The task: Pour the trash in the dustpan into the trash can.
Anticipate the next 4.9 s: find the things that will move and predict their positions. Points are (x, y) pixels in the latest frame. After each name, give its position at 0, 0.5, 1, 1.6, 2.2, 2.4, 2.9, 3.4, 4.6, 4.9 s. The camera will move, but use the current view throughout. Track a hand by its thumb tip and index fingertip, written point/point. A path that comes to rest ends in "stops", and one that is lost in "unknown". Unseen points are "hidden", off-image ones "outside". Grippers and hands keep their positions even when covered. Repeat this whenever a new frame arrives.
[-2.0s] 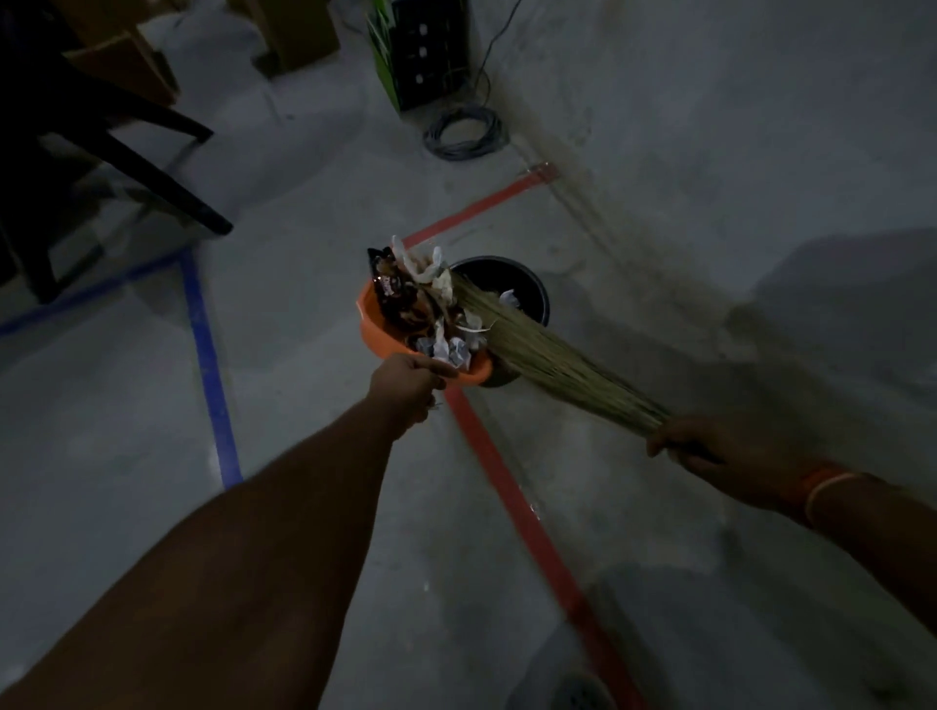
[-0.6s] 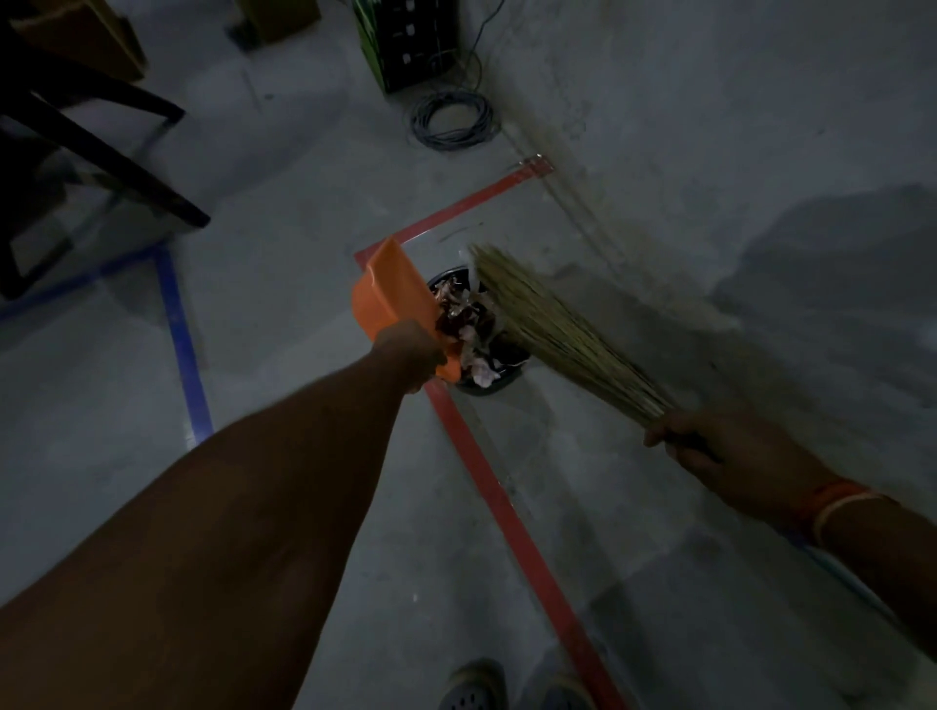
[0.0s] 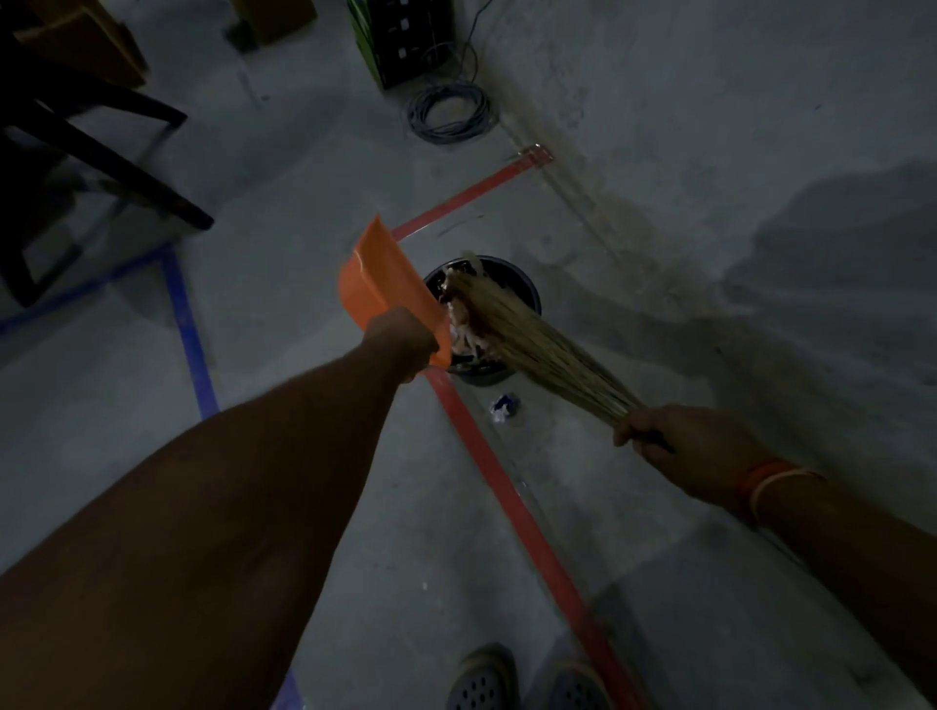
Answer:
orange plastic dustpan: hidden (359, 312) (336, 431) (121, 705) outside (149, 679) outside outside outside outside
grass broom with long handle: (564, 366) (611, 389) (589, 524) (356, 649) (363, 553) (401, 525) (339, 575) outside outside outside
crumpled white and blue paper: (504, 408) (504, 408) (504, 408) (504, 408) (504, 408) (504, 408) (365, 468) (118, 695) outside outside
right hand: (640, 439)/(618, 438) (695, 501)/(669, 498) (663, 617)/(642, 621) (418, 701)/outside (419, 611)/(405, 616) (446, 584)/(434, 581) (386, 624)/(374, 634) outside outside outside

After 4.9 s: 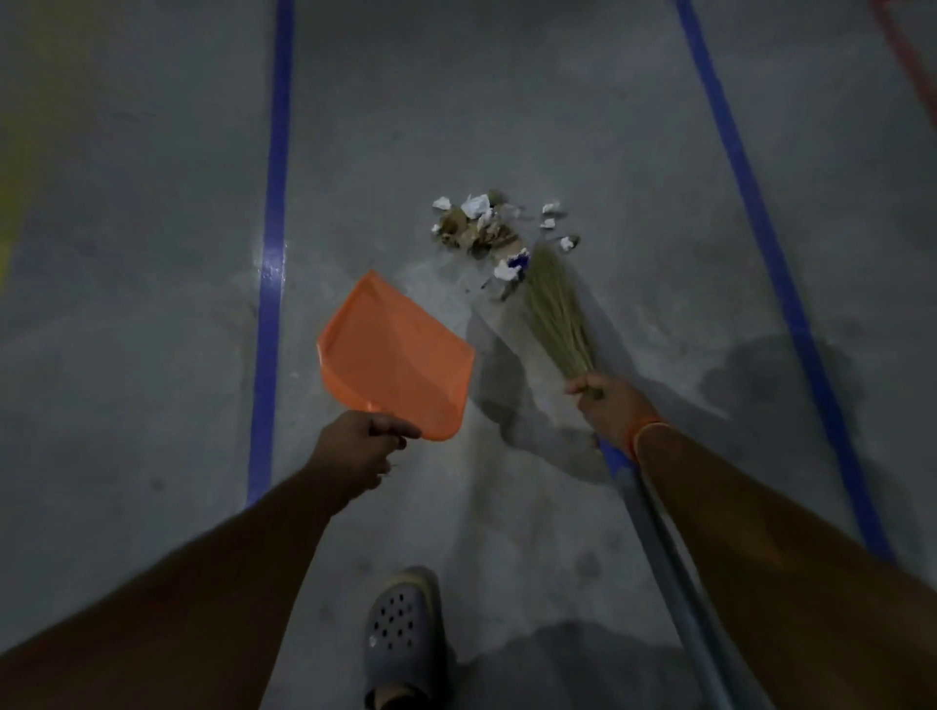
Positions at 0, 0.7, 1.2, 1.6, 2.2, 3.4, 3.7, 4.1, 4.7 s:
orange plastic dustpan: (395, 359) (415, 284) (439, 266) (439, 265) (430, 276) (410, 358) (422, 356) (423, 353) (421, 347)
grass broom with long handle: (562, 325) (588, 285) (572, 257) (551, 266) (532, 296) (556, 335) (525, 325) (485, 338) (485, 324)
bunch of paper and cardboard scraps: (480, 230) (480, 230) (488, 223) (488, 226) (453, 267) (418, 351) (425, 347) stops
crumpled white and blue paper: (514, 265) (514, 265) (514, 265) (521, 275) (506, 317) (501, 337) (500, 337) (472, 357) (468, 346)
square cardboard piece: hidden hidden hidden hidden (479, 303) (446, 389) (454, 389) (463, 382) (457, 379)
left hand: (386, 441)/(414, 436) (395, 324)/(412, 321) (410, 302)/(426, 304) (413, 301)/(429, 303) (421, 311)/(438, 309) (363, 399)/(379, 403) (371, 394)/(385, 400) (384, 388)/(400, 391) (385, 383)/(401, 385)
right hand: (586, 398)/(568, 398) (604, 348)/(598, 347) (606, 313)/(599, 314) (597, 319)/(585, 319) (583, 343)/(578, 342) (595, 412)/(588, 409) (566, 400)/(558, 396) (540, 404)/(533, 403) (546, 403)/(535, 400)

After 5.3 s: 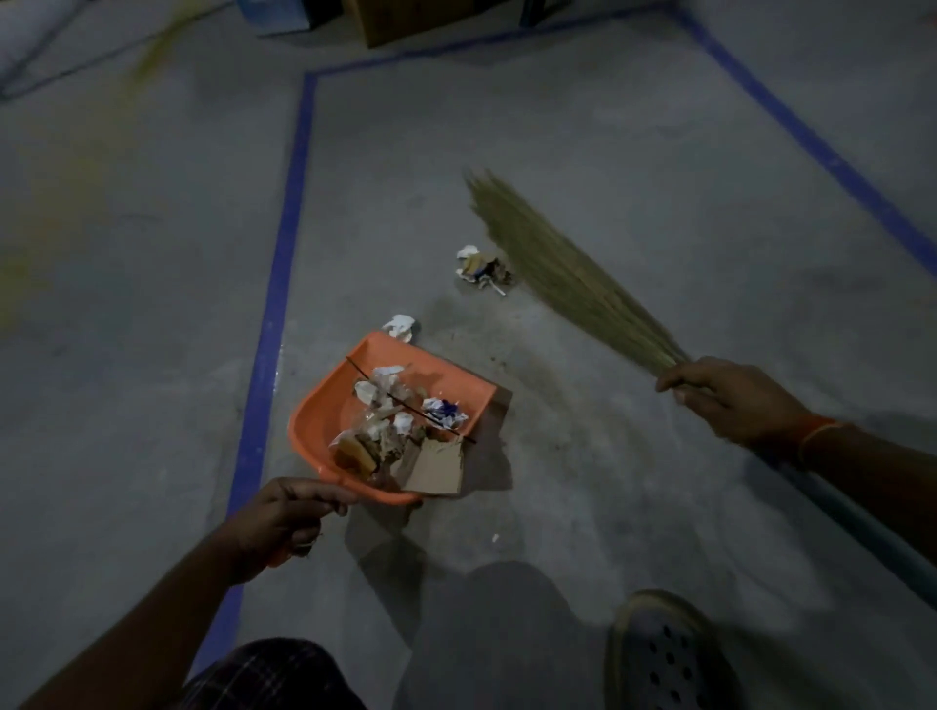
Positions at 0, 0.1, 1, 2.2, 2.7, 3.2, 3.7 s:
orange plastic dustpan: (384, 420) (363, 422) (361, 394) (447, 318) (731, 73) outside outside
grass broom with long handle: (593, 293) (583, 272) (520, 307) (580, 311) outside outside outside
bunch of paper and cardboard scraps: (387, 427) (364, 426) (362, 395) (469, 313) (784, 46) outside outside
crumpled white and blue paper: (444, 413) (422, 414) (418, 382) (505, 327) (749, 168) outside outside
square cardboard piece: (433, 467) (415, 466) (404, 429) (509, 355) (813, 161) outside outside
left hand: (324, 510)/(351, 511) (306, 512)/(332, 513) (300, 461)/(323, 460) (414, 378)/(440, 375) (674, 174)/(721, 172) outside outside
right hand: (680, 390)/(662, 390) (671, 362)/(654, 364) (619, 355)/(606, 358) (711, 392)/(695, 385) outside unknown

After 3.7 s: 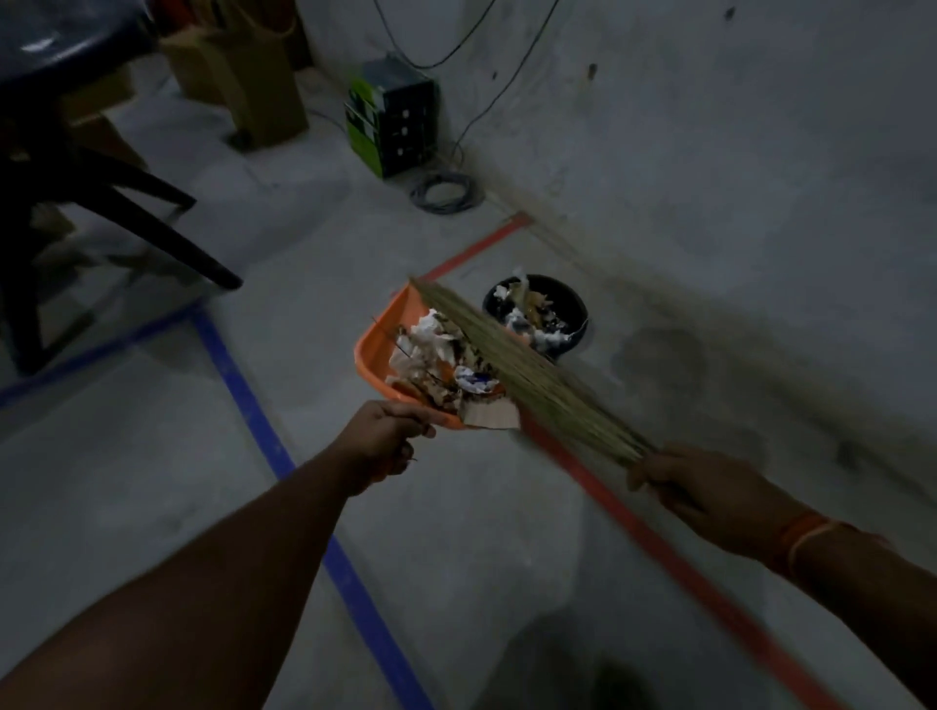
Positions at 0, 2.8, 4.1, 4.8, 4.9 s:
orange plastic dustpan: (425, 362) (487, 266) (547, 422) (518, 453) (514, 451)
grass broom with long handle: (542, 385) (623, 295) (700, 391) (647, 443) (650, 435)
bunch of paper and cardboard scraps: (439, 363) (534, 318) stops
square cardboard piece: (492, 414) (453, 421) stops
left hand: (410, 435)/(437, 432) (504, 308)/(505, 318) (538, 484)/(559, 480) (517, 516)/(536, 509) (513, 515)/(532, 508)
right hand: (656, 488)/(630, 484) (688, 374)/(673, 368) (738, 457)/(726, 454) (716, 498)/(704, 499) (721, 493)/(707, 493)

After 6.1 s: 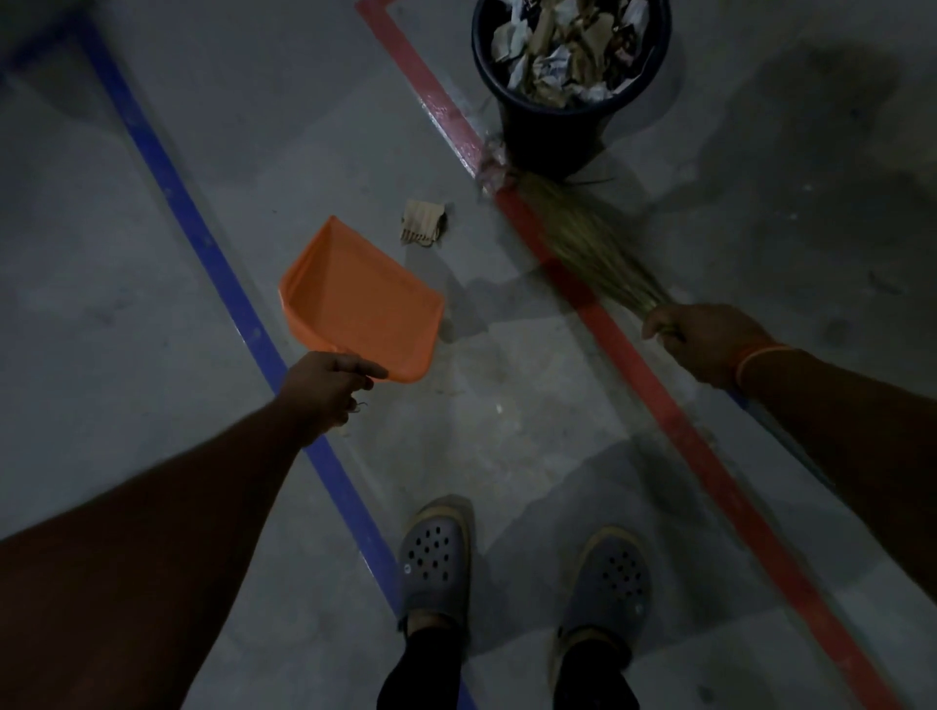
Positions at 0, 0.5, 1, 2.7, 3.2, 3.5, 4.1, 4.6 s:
orange plastic dustpan: (360, 302) (371, 296) (372, 292) (369, 312) (379, 345) (355, 344) (324, 338) (337, 325)
grass broom with long handle: (600, 256) (571, 282) (583, 278) (570, 269) (534, 304) (506, 292) (481, 259) (436, 301)
square cardboard piece: (423, 223) (423, 223) (423, 223) (423, 223) (423, 223) (407, 246) (409, 268) (367, 309)
left hand: (356, 383)/(382, 376) (361, 381)/(389, 376) (362, 373)/(387, 368) (304, 356)/(329, 358) (316, 388)/(337, 390) (298, 392)/(321, 391) (268, 390)/(290, 382) (291, 373)/(311, 365)
right hand: (667, 337)/(651, 335) (674, 388)/(656, 378) (634, 364)/(618, 358) (646, 332)/(632, 338) (591, 376)/(576, 381) (581, 359)/(568, 358) (553, 316)/(543, 319) (530, 335)/(519, 336)

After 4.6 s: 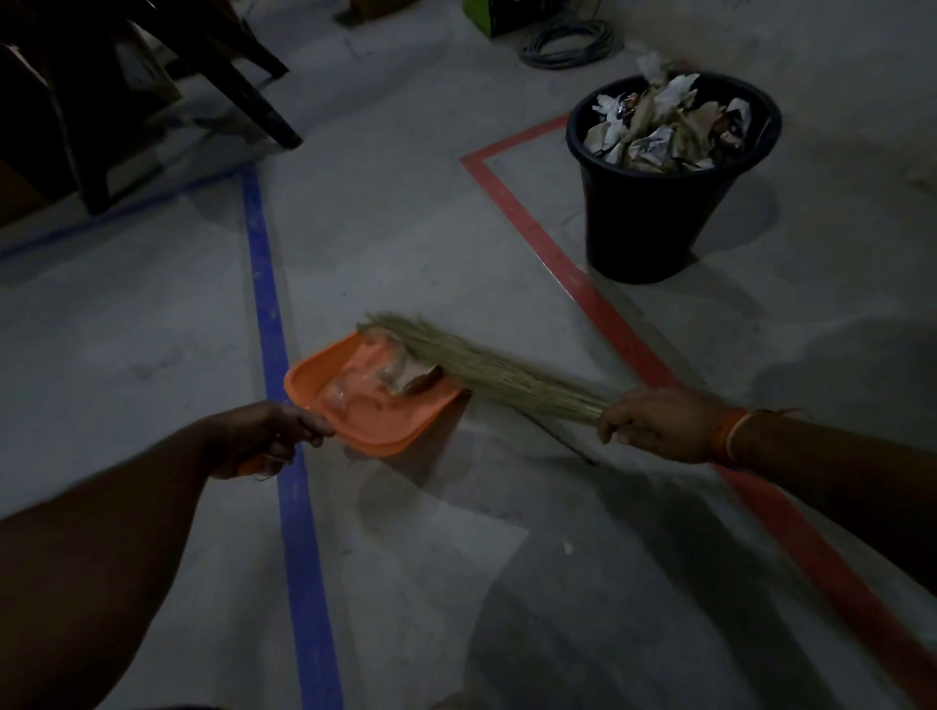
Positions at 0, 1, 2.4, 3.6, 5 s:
orange plastic dustpan: (373, 392) (376, 428) (436, 57) outside (385, 286)
grass broom with long handle: (498, 376) (516, 433) (605, 57) (830, 53) (578, 125)
square cardboard piece: (413, 375) (382, 441) (473, 110) hidden (407, 330)
left hand: (301, 440)/(329, 435) (296, 483)/(327, 477) (410, 112)/(446, 101) (626, 72)/(603, 81) (305, 347)/(334, 358)
right hand: (620, 434)/(604, 435) (645, 526)/(624, 520) (760, 178)/(735, 192) (895, 199)/(864, 205) (665, 253)/(644, 258)

